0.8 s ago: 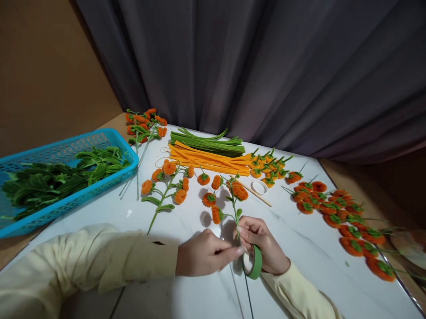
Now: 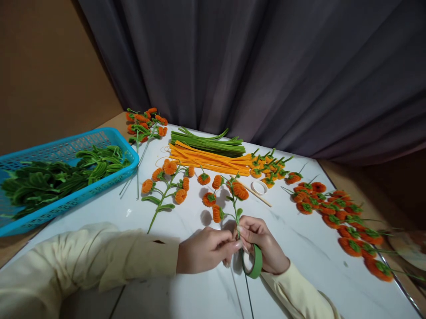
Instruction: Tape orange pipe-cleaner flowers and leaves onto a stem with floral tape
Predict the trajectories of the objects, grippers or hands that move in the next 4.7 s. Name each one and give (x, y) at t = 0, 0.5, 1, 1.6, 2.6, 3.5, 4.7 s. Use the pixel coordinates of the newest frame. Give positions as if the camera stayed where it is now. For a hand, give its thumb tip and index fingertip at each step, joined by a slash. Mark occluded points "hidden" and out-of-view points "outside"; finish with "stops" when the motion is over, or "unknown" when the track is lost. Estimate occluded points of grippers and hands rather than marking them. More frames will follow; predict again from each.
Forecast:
wire stem with orange pipe-cleaner flowers and leaves: (236, 219) (236, 219) (238, 219) (236, 221) (268, 220) (244, 214) (244, 223)
roll of green floral tape: (252, 261) (252, 261) (254, 261) (256, 268) (295, 296) hidden (255, 281)
left hand: (240, 242)/(230, 260) (238, 241)/(229, 264) (233, 197)/(231, 204) (245, 222)/(233, 225) (271, 223)/(271, 208) (245, 211)/(240, 226) (252, 214)/(248, 223)
right hand: (236, 227)/(240, 237) (235, 227)/(240, 237) (236, 227)/(235, 237) (237, 230)/(234, 241) (275, 243)/(267, 257) (254, 256)/(244, 252) (242, 234)/(249, 256)

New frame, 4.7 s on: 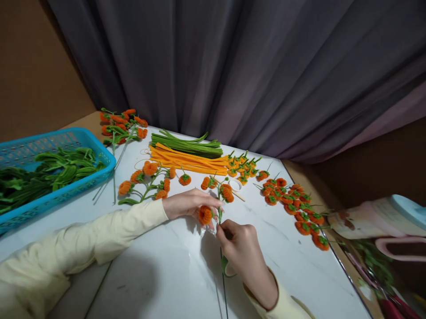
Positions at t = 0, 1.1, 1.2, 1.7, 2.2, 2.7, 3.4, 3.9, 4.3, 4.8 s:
left hand: (225, 206)/(223, 215) (225, 214)/(222, 213) (224, 213)/(222, 212) (221, 216)/(221, 211) (220, 217)/(216, 213) (220, 217)/(215, 218) (219, 219)/(213, 212) (214, 210)/(212, 212) (211, 204)/(209, 208) (212, 204)/(213, 197)
right hand: (218, 225)/(224, 244) (213, 223)/(220, 240) (214, 222)/(221, 240) (214, 223)/(220, 239) (216, 229)/(216, 239) (212, 228)/(218, 241) stops

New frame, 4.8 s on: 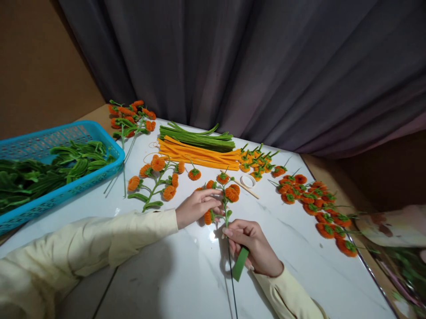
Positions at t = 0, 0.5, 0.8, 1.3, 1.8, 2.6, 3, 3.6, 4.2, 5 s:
left hand: (224, 202)/(225, 194) (229, 205)/(224, 205) (227, 205)/(221, 206) (229, 205)/(221, 205) (227, 204)/(225, 204) (227, 202)/(221, 204) (225, 207)/(224, 202) (222, 212)/(227, 203) (216, 212)/(225, 204) (217, 212)/(226, 203)

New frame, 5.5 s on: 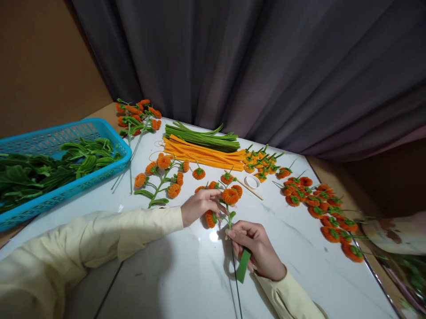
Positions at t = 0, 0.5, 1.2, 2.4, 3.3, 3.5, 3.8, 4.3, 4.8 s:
roll of green floral tape: (244, 265) (243, 265) (243, 265) (243, 265) (242, 265) (243, 266) (246, 270) (246, 274) (247, 277)
left hand: (222, 212)/(231, 203) (221, 212)/(233, 203) (224, 209)/(233, 202) (224, 208)/(232, 202) (221, 209)/(229, 203) (222, 207)/(227, 201) (215, 196)/(219, 198) (263, 141)/(271, 148) (325, 188)/(319, 192)
right hand: (228, 229)/(233, 242) (228, 229)/(233, 241) (228, 229)/(233, 242) (228, 229)/(233, 242) (227, 229)/(232, 242) (227, 229)/(232, 241) (229, 231)/(233, 242) (230, 237)/(232, 245) (230, 240)/(234, 247)

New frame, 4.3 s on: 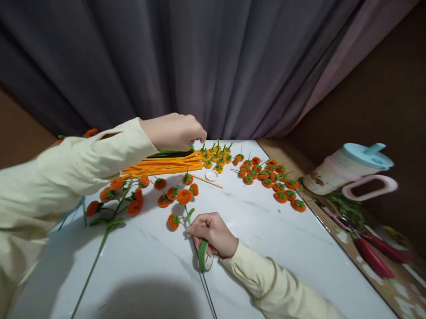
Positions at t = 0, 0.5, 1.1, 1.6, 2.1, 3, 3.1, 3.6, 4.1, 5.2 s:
orange pipe-cleaner flower: hidden hidden (260, 167) (244, 170) (197, 208) (194, 217) (195, 217) (194, 217) (197, 218) hidden
left hand: (189, 140)/(199, 144) (258, 162)/(256, 167) (259, 176)/(263, 174) (235, 189)/(233, 193) (188, 224)/(202, 198) (184, 221)/(199, 214) (187, 221)/(199, 213) (172, 219)/(179, 219) (196, 222)/(204, 217) unknown
right hand: (186, 229)/(193, 236) (187, 233)/(194, 238) (189, 234)/(194, 238) (189, 231)/(196, 239) (184, 235)/(190, 247) (184, 232)/(188, 237) (186, 232)/(189, 236) (186, 229)/(193, 235) (187, 229)/(191, 232) unknown

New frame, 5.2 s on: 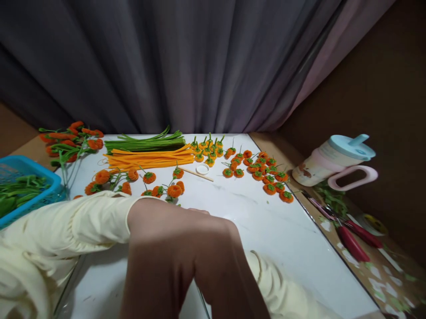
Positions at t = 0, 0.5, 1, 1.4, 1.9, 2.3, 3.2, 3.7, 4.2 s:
orange pipe-cleaner flower: hidden hidden hidden hidden (247, 149) (144, 217) (158, 206) (165, 203) (177, 209)

